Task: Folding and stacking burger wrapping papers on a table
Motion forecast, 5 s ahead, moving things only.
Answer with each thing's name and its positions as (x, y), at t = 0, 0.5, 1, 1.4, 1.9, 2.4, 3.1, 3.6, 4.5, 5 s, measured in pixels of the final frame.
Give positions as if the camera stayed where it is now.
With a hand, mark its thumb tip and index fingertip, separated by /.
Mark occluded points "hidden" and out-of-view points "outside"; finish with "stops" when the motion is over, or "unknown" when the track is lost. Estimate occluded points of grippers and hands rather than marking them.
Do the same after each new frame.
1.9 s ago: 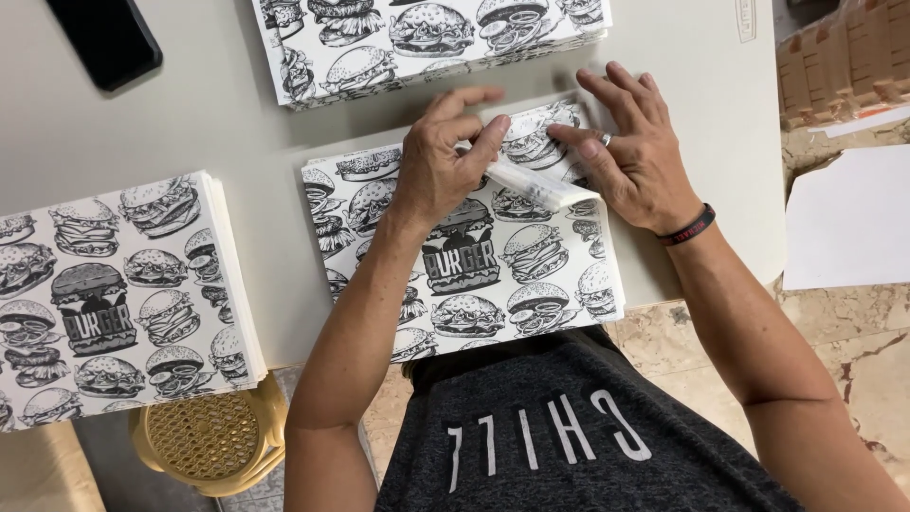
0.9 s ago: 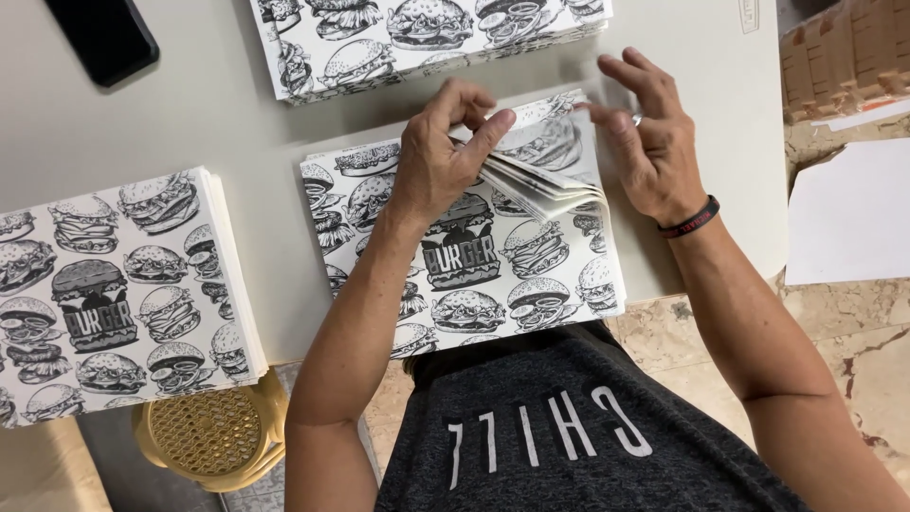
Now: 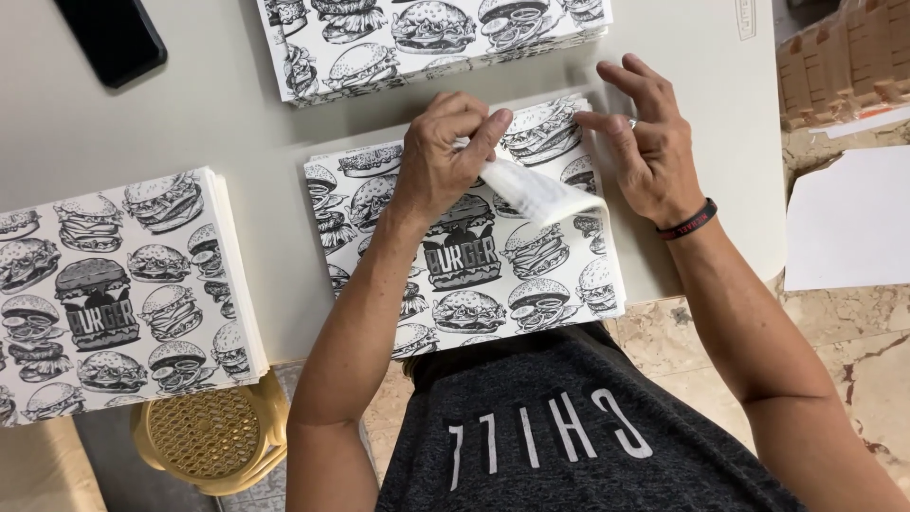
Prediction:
first bunch of burger-print wrapping papers: (464, 230) (463, 230) (463, 231) (464, 229) (465, 231) (464, 230) (466, 230) (466, 229) (469, 251) (500, 248)
left hand: (502, 125)/(489, 156) (502, 123)/(493, 148) (505, 122)/(494, 155) (501, 122)/(492, 148) (504, 125)/(494, 155) (504, 122)/(495, 150) (505, 125)/(496, 154) (499, 120)/(493, 128) (381, 263)/(315, 224) (308, 294)/(293, 286)
right hand: (615, 121)/(576, 119) (594, 139)/(560, 128) (595, 131)/(567, 118) (621, 116)/(580, 111) (595, 140)/(558, 132) (599, 130)/(569, 118) (610, 124)/(575, 120) (632, 126)/(584, 104) (578, 190)/(575, 180) (682, 227)/(697, 200)

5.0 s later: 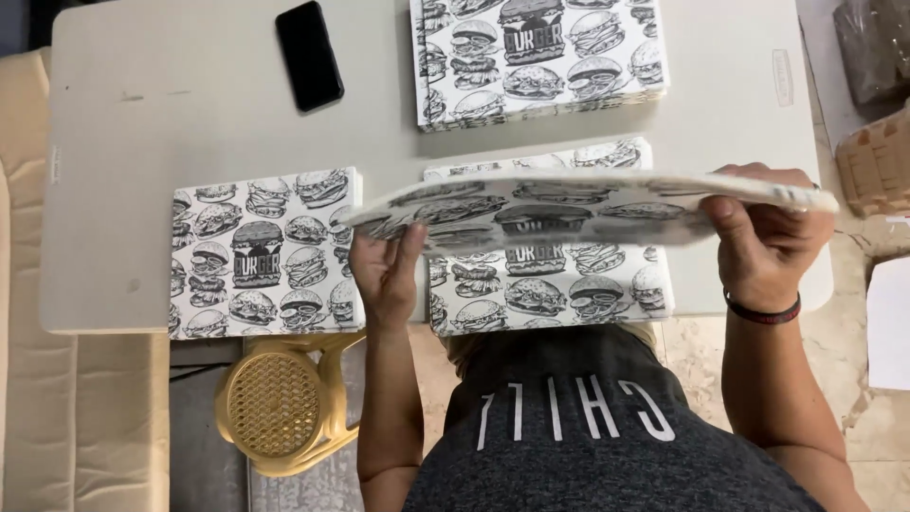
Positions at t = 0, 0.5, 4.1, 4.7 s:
first bunch of burger-print wrapping papers: (569, 206) (555, 179) (539, 67) (539, 67)
left hand: (419, 231)/(409, 225) (423, 210)/(424, 200) (355, 84)/(343, 66) (467, 231)/(441, 201)
right hand: (716, 199)/(729, 180) (691, 175)/(702, 168) unknown

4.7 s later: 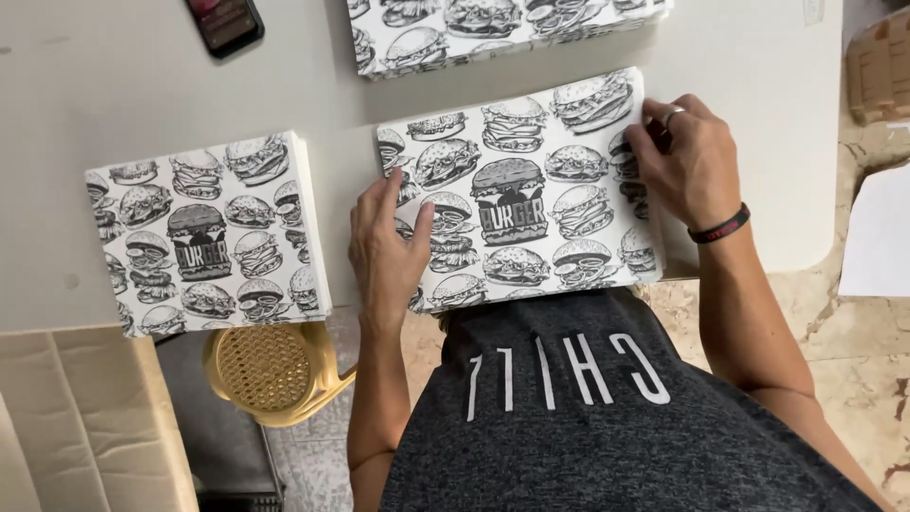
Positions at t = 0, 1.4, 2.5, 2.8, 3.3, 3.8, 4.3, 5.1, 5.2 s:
second bunch of burger-print wrapping papers: (515, 196) (515, 196) (515, 196) (507, 191) (516, 185) (521, 186) (527, 175) (510, 186) (507, 190)
left hand: (430, 209)/(397, 175) (510, 150)/(502, 117) (482, 131)/(509, 83) (578, 112)/(556, 86) (565, 110)/(557, 113) (551, 107)/(563, 119) (531, 111)/(554, 89) (541, 108)/(542, 156) (551, 121)/(539, 155)
right hand: (629, 135)/(640, 118) (652, 81)/(646, 69) (608, 103)/(612, 73) (621, 121)/(629, 84) (641, 124)/(623, 93) (631, 125)/(615, 109) (655, 111)/(638, 89) (625, 124)/(614, 99) (621, 127)/(608, 102)

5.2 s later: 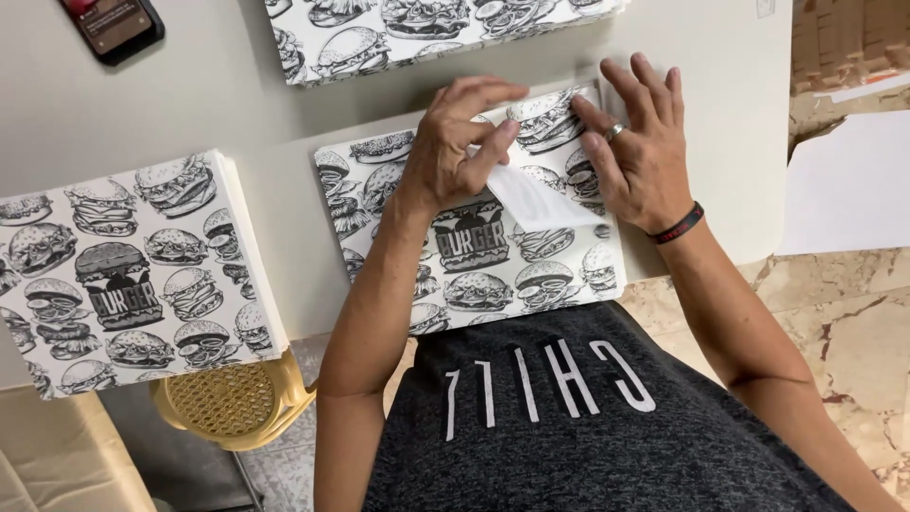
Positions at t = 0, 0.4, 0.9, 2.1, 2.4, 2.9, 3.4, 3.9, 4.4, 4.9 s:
left hand: (513, 132)/(501, 164) (524, 142)/(518, 118) (512, 126)/(499, 156) (522, 139)/(512, 113) (518, 136)/(516, 122) (497, 143)/(508, 145) (536, 145)/(536, 127) (506, 139)/(506, 158) (529, 136)/(529, 95) (497, 126)/(517, 124)
right hand: (586, 137)/(571, 107) (624, 120)/(606, 82) (599, 133)/(574, 110) (604, 150)/(607, 103) (590, 153)/(589, 139) (602, 127)/(597, 149) (578, 133)/(592, 149) (586, 136)/(591, 144) (571, 156)/(583, 161) (596, 138)/(578, 106)

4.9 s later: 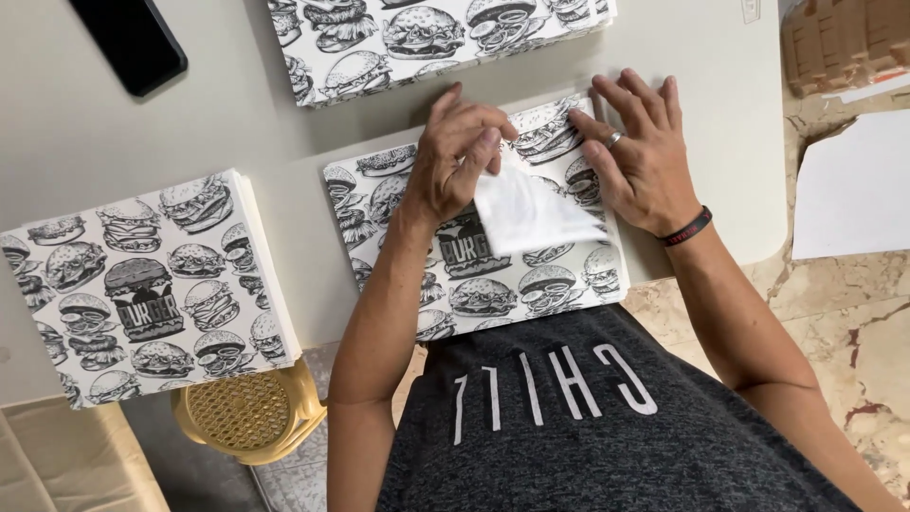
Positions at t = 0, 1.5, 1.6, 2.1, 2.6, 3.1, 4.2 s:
left hand: (492, 136)/(512, 135) (490, 132)/(506, 150) (498, 130)/(509, 142) (488, 130)/(504, 132) (504, 132)/(501, 166) (501, 132)/(496, 172) (506, 135)/(500, 141)
right hand: (589, 144)/(571, 115) (610, 134)/(578, 118) (601, 138)/(574, 118) (619, 127)/(586, 113) (591, 145)/(563, 122) (607, 130)/(577, 117) (613, 134)/(578, 118)

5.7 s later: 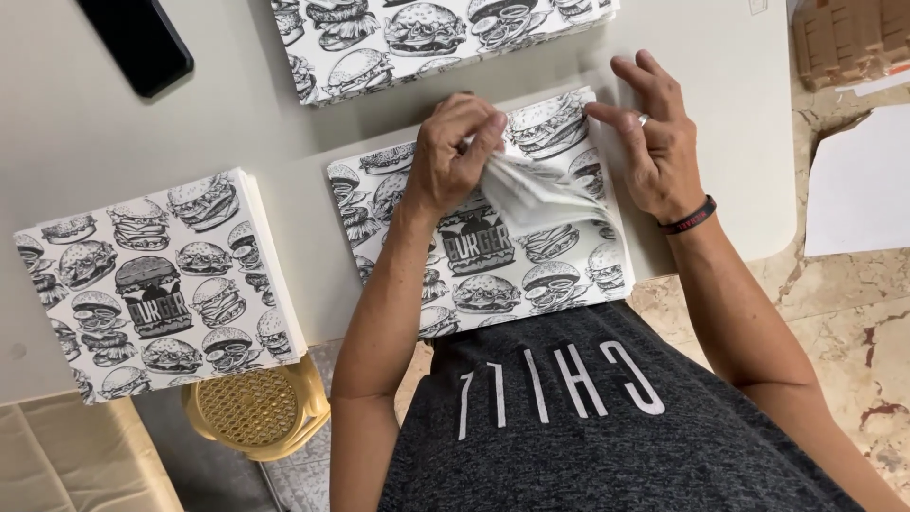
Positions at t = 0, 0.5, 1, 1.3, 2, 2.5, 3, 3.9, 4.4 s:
left hand: (500, 127)/(497, 144) (510, 130)/(501, 139) (516, 129)/(506, 150) (514, 133)/(501, 130) (518, 147)/(511, 146) (515, 150)/(521, 130) (485, 125)/(498, 159) (514, 137)/(495, 174) (520, 144)/(512, 123)
right hand: (627, 117)/(591, 107) (598, 138)/(569, 119) (596, 134)/(571, 115) (627, 118)/(592, 101) (614, 128)/(587, 125) (586, 143)/(602, 159) (603, 135)/(584, 107) (598, 127)/(578, 112) (591, 144)/(567, 113)

